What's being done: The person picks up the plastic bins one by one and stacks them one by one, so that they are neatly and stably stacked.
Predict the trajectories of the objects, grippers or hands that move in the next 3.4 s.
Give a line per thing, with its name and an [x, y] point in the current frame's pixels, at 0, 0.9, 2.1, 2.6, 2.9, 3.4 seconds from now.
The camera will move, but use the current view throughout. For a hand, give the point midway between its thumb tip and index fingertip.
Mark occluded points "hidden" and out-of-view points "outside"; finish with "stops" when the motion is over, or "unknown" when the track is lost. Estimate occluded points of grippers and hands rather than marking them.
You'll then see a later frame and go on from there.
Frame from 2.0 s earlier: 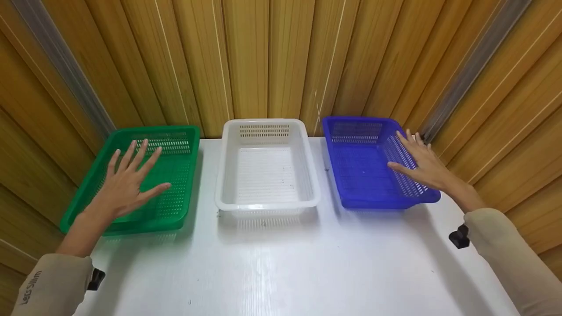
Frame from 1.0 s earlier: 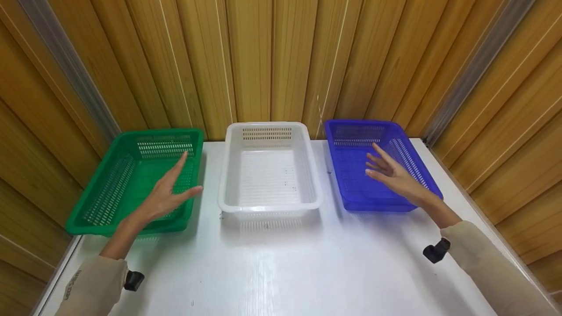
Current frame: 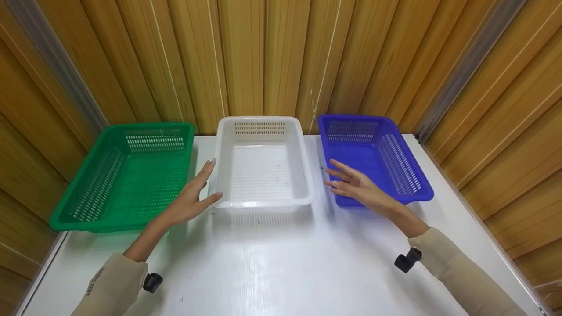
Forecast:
white plastic bin: [262, 164] [262, 164] [261, 163] [262, 154] [258, 147] [257, 146]
left hand: [225, 179] [225, 183] [225, 184] [225, 178] [218, 170] [214, 169]
right hand: [338, 176] [315, 185] [310, 184] [313, 176] [311, 170] [309, 170]

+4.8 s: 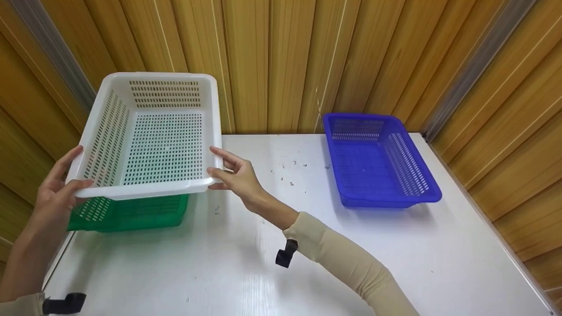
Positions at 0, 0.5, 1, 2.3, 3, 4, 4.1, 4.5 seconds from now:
white plastic bin: [154, 138] [156, 138] [157, 140] [165, 158] [167, 163] [174, 165] [175, 165] hidden
green plastic bin: [132, 212] [132, 212] [132, 212] [132, 212] [132, 212] [177, 217] [179, 218] hidden
left hand: [91, 164] [89, 165] [87, 165] [97, 179] [108, 192] [122, 197] [122, 197] unknown
right hand: [214, 162] [214, 162] [214, 162] [210, 172] [214, 178] [223, 181] [226, 181] unknown

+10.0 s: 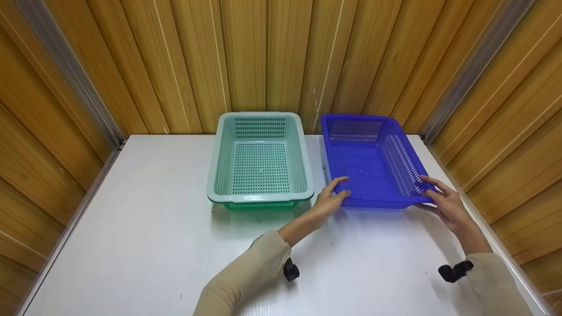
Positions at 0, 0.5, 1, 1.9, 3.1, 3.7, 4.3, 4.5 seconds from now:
blue plastic bin: [374, 162] [373, 162] [372, 163] [385, 164] [378, 147] [365, 138] [347, 133] hidden
left hand: [354, 187] [350, 181] [349, 181] [352, 177] [336, 160] [322, 151] [302, 149] unknown
right hand: [426, 186] [427, 185] [427, 187] [438, 188] [436, 173] [429, 165] [410, 161] unknown

